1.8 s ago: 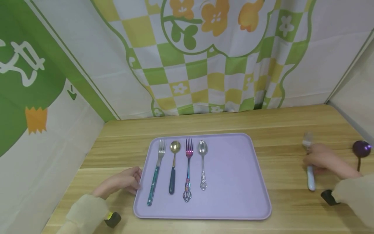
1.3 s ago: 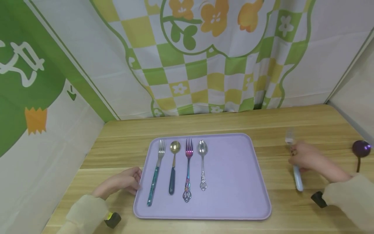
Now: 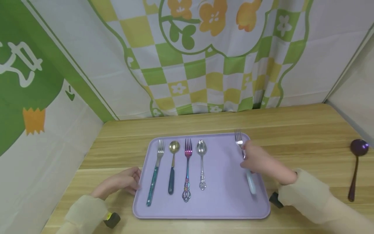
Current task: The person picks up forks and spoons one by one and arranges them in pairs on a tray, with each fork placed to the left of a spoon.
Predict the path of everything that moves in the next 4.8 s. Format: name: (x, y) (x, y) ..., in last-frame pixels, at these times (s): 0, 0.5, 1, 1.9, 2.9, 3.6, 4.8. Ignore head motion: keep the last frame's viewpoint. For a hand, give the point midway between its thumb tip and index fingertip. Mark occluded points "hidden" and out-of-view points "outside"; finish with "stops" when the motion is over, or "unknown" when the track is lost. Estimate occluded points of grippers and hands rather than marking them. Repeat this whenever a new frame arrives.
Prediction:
fork with light blue handle: (245, 162) (232, 165) (224, 168) (219, 170) stops
right hand: (237, 156) (224, 158) (216, 161) (214, 161) (212, 158) (213, 158) (217, 167)

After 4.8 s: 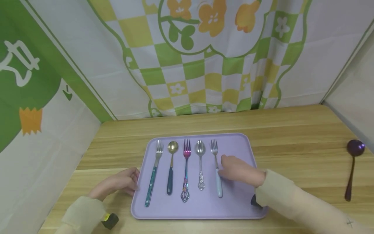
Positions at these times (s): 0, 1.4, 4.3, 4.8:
right hand: (215, 167) (288, 154) unknown

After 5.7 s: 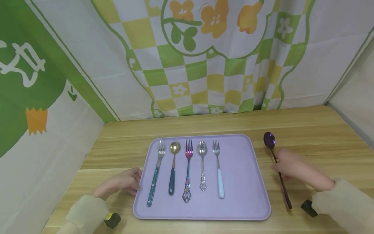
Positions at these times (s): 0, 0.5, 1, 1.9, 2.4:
long purple spoon: (279, 169) (259, 169) (245, 171) (237, 172) (236, 172)
right hand: (268, 165) (250, 165) (236, 166) (229, 165) (229, 163)

